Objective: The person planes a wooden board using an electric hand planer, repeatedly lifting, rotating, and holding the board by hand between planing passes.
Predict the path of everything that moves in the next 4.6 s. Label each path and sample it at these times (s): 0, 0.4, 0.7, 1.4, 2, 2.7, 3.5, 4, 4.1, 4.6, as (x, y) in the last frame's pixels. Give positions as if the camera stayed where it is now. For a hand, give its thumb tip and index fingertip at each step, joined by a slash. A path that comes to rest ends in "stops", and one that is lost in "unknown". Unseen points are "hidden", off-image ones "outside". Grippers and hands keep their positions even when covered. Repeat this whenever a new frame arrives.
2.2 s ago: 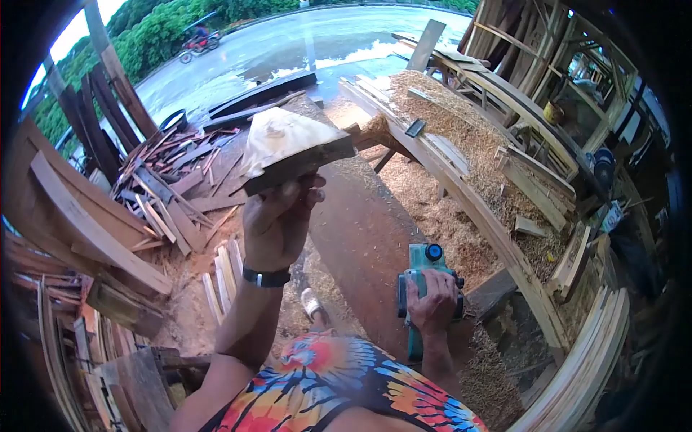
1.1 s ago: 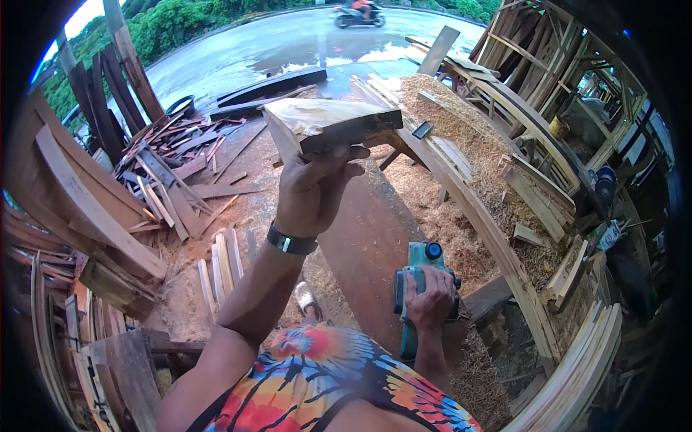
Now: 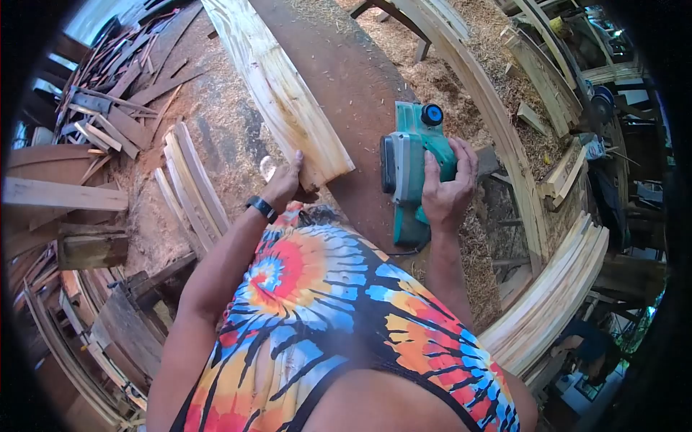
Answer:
long pale wooden board: (276, 86) (279, 93) (279, 84) (277, 76) (265, 58) (279, 76) (279, 79) (284, 87) (279, 79) (272, 70)
teal electric hand planer: (416, 167) (417, 169) (416, 168) (367, 191) (327, 123) (365, 188) (333, 170) (328, 190) (318, 175) (301, 139)
left hand: (299, 148)/(313, 167) (293, 126)/(295, 157) (284, 82)/(255, 72) (250, 39)/(235, 22) (242, 35)/(236, 20) (242, 36)/(237, 20) (238, 34)/(234, 20) (235, 31)/(232, 19) (237, 35)/(239, 26) (240, 31)/(231, 18)
right hand: (431, 155)/(454, 141) (450, 170)/(437, 170) (453, 166)/(426, 165) (393, 225)/(386, 230) (332, 118)/(341, 144) (386, 225)/(385, 223) (339, 196)/(352, 201) (327, 231)/(341, 223) (313, 206)/(329, 204) (290, 151)/(313, 165)

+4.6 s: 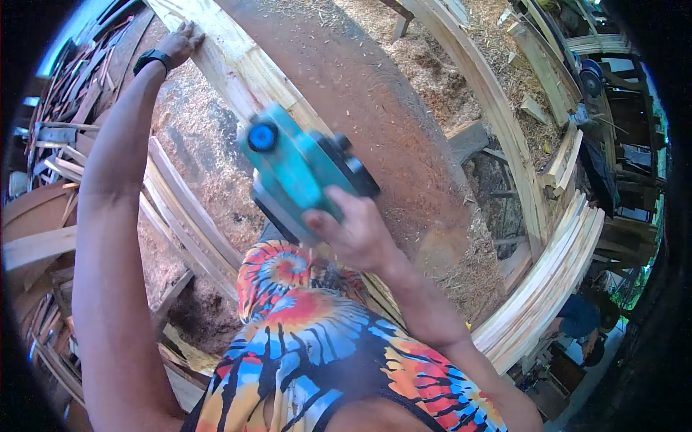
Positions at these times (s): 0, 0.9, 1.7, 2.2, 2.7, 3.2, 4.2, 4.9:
long pale wooden board: (249, 82) (246, 80) (255, 88) (250, 79) (239, 62) stops
teal electric hand planer: (303, 175) (284, 155) (372, 223) (327, 152) (225, 44) (281, 143) (248, 111) outside
left hand: (201, 34)/(189, 20) (192, 31)/(193, 24) (180, 47)/(192, 24) (178, 51)/(191, 25) (300, 202)/(303, 178) (299, 249)/(289, 244) (255, 210)/(255, 206) (208, 147)/(213, 153)
right hand: (305, 218)/(327, 214) (278, 200)/(301, 196) (409, 287)/(403, 272) (361, 197)/(359, 199) (229, 22)/(243, 54) (295, 165)/(312, 172) (241, 158)/(283, 161) outside/(161, 0)

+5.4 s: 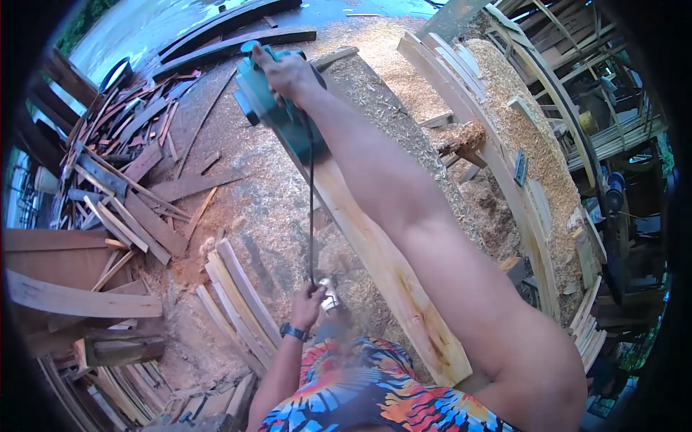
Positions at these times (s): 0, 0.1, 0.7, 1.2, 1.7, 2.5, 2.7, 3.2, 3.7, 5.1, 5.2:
long pale wooden board: (354, 221) (354, 221) (354, 221) (354, 221) (354, 221) (354, 221) (354, 221) (405, 274) (437, 220) (429, 211) (427, 211)
teal electric hand planer: (276, 95) (282, 105) (403, 247) (326, 129) (309, 109) (492, 391) (503, 393) stops
left hand: (322, 288)/(322, 288) (316, 292)/(316, 296) (338, 313)/(328, 321) (322, 293)/(315, 300) (318, 303)/(329, 315) (417, 390)/(403, 385) (432, 383)/(425, 372) (456, 397)/(450, 396) outside outside outside
right hand: (253, 51)/(266, 82) (260, 63)/(273, 91) (440, 277)/(423, 283) (335, 99)/(341, 131) (293, 67)/(308, 89) (514, 396)/(502, 387) (519, 399)/(509, 389) stops

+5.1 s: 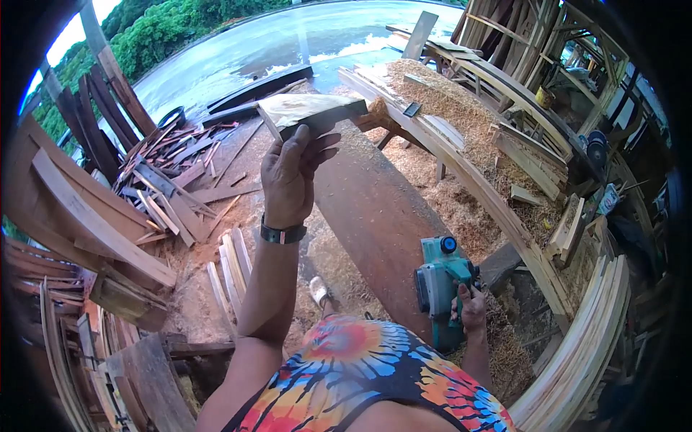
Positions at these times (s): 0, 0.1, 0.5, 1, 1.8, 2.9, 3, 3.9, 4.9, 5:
long pale wooden board: (307, 112) (306, 112) (302, 114) (286, 122) (261, 129) (263, 130) (266, 129) (309, 115) (315, 110) (316, 110)
left hand: (295, 130)/(310, 116) (295, 131)/(310, 116) (295, 133)/(309, 125) (275, 145)/(294, 129) (242, 162)/(267, 139) (244, 155)/(270, 135) (248, 156)/(273, 137) (303, 134)/(317, 120) (315, 124)/(329, 115) (315, 124)/(329, 114)

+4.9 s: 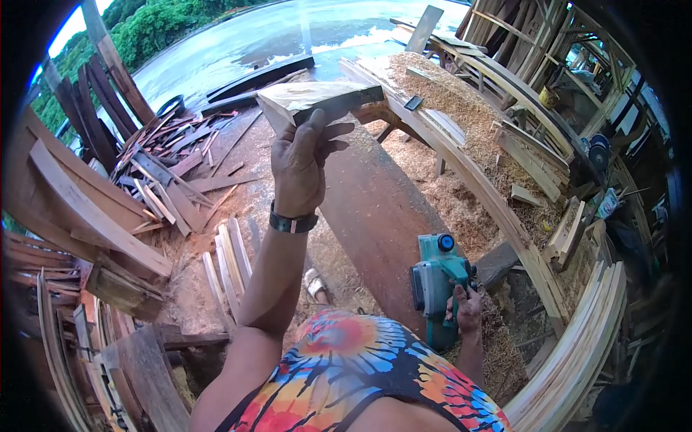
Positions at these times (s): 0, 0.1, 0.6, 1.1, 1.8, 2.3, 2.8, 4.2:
long pale wooden board: (314, 100) (314, 100) (327, 171) (328, 194) stops
teal electric hand planer: (441, 284) (441, 284) (440, 281) (438, 277) (394, 250) (367, 216) (310, 141) (318, 153)
left hand: (309, 116)/(325, 106) (309, 116)/(325, 105) (360, 239)/(353, 243) (365, 269)/(357, 269) (379, 342)/(397, 332) (352, 318)/(353, 317) (314, 281)/(316, 280) (308, 275)/(301, 274)
right hand: (459, 284)/(451, 292) (459, 284)/(452, 291) (459, 286)/(452, 286) (461, 283)/(450, 281) (417, 252)/(411, 267) (381, 226)/(384, 243) (307, 123)/(315, 143) (315, 125)/(320, 143)

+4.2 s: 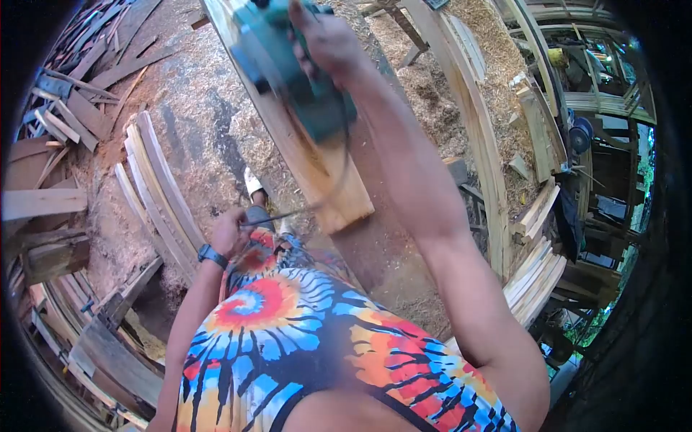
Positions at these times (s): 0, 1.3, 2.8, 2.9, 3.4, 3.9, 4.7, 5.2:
long pale wooden board: (290, 130) (290, 130) (290, 130) (290, 130) (290, 130) (290, 130) (273, 68) (277, 78)
teal electric hand planer: (287, 59) (293, 144) outside outside outside outside (426, 249) (431, 262)
left hand: (256, 227)/(245, 224) (229, 205)/(225, 216) (181, 114)/(174, 127) (183, 112)/(176, 122) (178, 102)/(175, 105) (187, 103)/(193, 129) (326, 207)/(321, 218) (313, 206)/(310, 202)
right hand: (294, 5)/(292, 39) (315, 185)/(319, 187) outside outside outside unknown

